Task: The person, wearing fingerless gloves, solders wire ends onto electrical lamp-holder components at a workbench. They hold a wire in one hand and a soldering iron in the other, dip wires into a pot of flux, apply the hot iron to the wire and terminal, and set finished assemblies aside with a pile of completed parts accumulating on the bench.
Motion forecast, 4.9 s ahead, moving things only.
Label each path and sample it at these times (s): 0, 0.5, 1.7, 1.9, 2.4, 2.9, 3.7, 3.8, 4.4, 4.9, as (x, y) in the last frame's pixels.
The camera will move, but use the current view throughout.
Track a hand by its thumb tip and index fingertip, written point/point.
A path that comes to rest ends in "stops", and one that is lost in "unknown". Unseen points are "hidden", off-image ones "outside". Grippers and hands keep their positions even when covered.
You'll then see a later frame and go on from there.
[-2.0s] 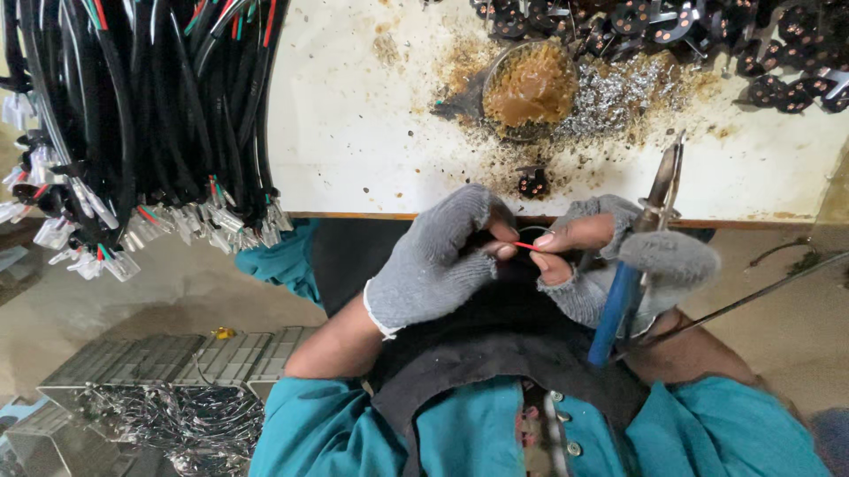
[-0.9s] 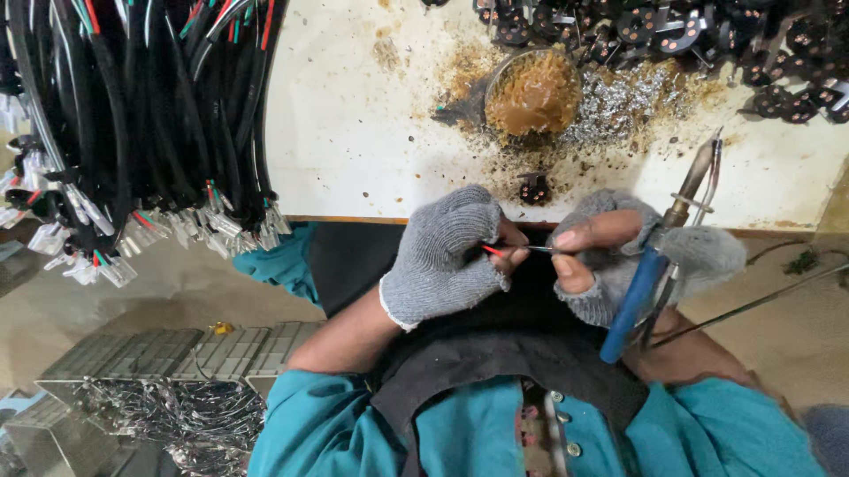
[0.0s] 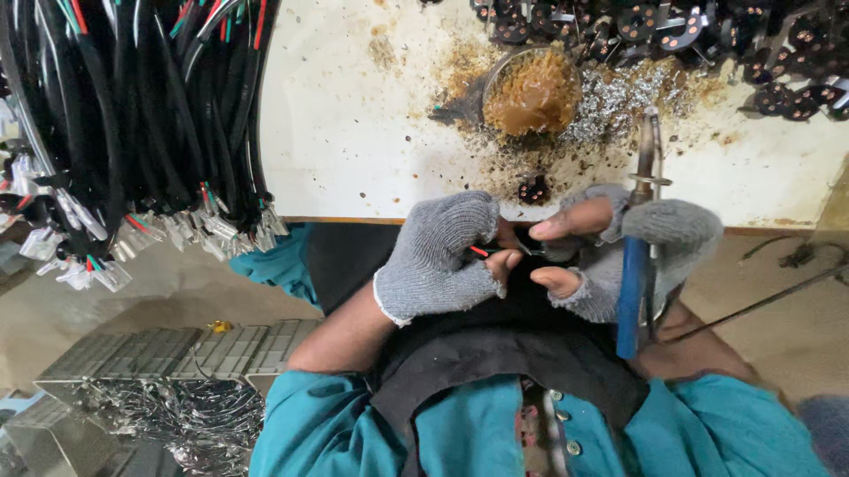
blue-handled soldering iron: (641, 235) (634, 242) (608, 217) (595, 215) (621, 270) (598, 275) (580, 277) (579, 280) (589, 280) (591, 285)
black-sleeved cable with red and green wires: (483, 252) (486, 244) (434, 158) (424, 181) (499, 210) (498, 212) (504, 224) (502, 225) (503, 213) (503, 210)
left hand: (514, 261)/(500, 249) (514, 252)/(505, 244) (474, 150)/(456, 145) (468, 178)/(446, 173) (506, 224)/(496, 199) (510, 228)/(496, 202) (510, 239)/(493, 216) (510, 240)/(493, 219) (516, 224)/(500, 206) (514, 227)/(507, 192)
right hand: (553, 265)/(566, 244) (536, 261)/(548, 241) (540, 217)/(562, 207) (527, 205)/(550, 199) (572, 278)/(589, 230) (564, 272)/(564, 257) (560, 296)/(562, 288) (560, 306)/(557, 291) (569, 286)/(564, 266) (565, 283)/(564, 276)

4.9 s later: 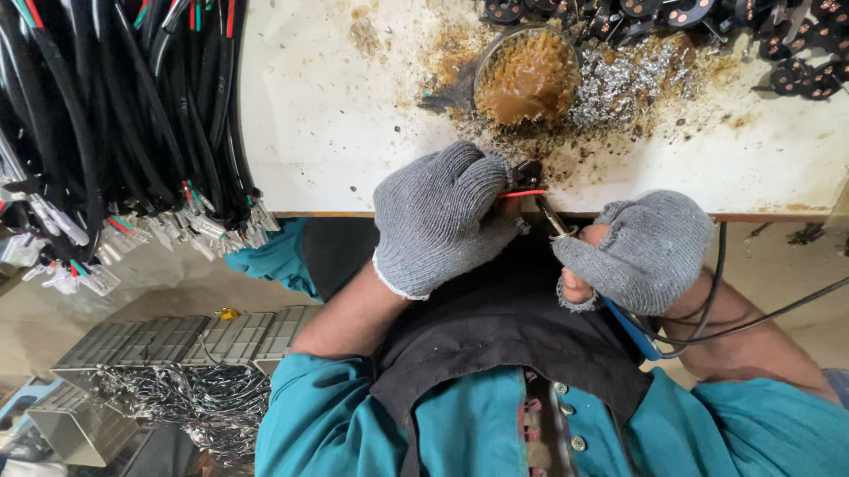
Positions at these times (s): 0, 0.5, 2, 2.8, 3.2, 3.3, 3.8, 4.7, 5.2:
blue-handled soldering iron: (593, 273) (586, 275) (628, 200) (637, 218) (646, 223) (646, 223) (676, 218) (635, 201) (656, 235)
black-sleeved cable with red and green wires: (500, 199) (502, 201) (505, 199) (518, 209) (496, 234) (496, 236) (420, 193) (421, 140) (473, 231)
round black lamp-holder plate: (527, 174) (527, 174) (526, 173) (531, 170) (486, 172) (483, 174) (395, 115) (408, 38) (535, 201)
left hand: (513, 216)/(504, 180) (517, 219)/(503, 187) (518, 212)/(504, 187) (521, 217)/(520, 178) (524, 241)/(521, 225) (527, 240)/(514, 230) (470, 173)/(447, 190) (466, 114)/(438, 124) (511, 262)/(497, 253)
right hand: (566, 270)/(566, 263) (570, 281)/(559, 256) (545, 218)/(593, 186) (534, 225)/(546, 211) (553, 231)/(629, 204) (553, 229)/(635, 198) (551, 197)/(573, 194) (552, 180)/(582, 179) (559, 197)/(558, 202)

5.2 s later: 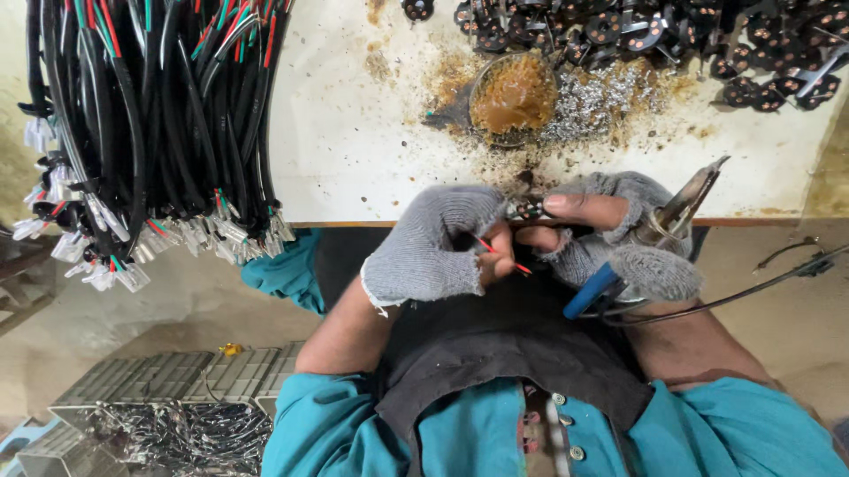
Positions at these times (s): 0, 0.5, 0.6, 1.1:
blue-handled soldering iron: (641, 242) (559, 217) (560, 217) (583, 217)
black-sleeved cable with red and green wires: (472, 240) (489, 237) (485, 222) (497, 208)
round black lamp-holder plate: (527, 208) (512, 210) (507, 198) (514, 190)
left hand: (508, 267)/(496, 261) (494, 247)/(487, 220) (491, 233)/(484, 203) (495, 223)/(485, 197)
right hand: (551, 211)/(551, 216) (531, 210)/(525, 205) (527, 201)/(527, 195) (547, 216)/(542, 196)

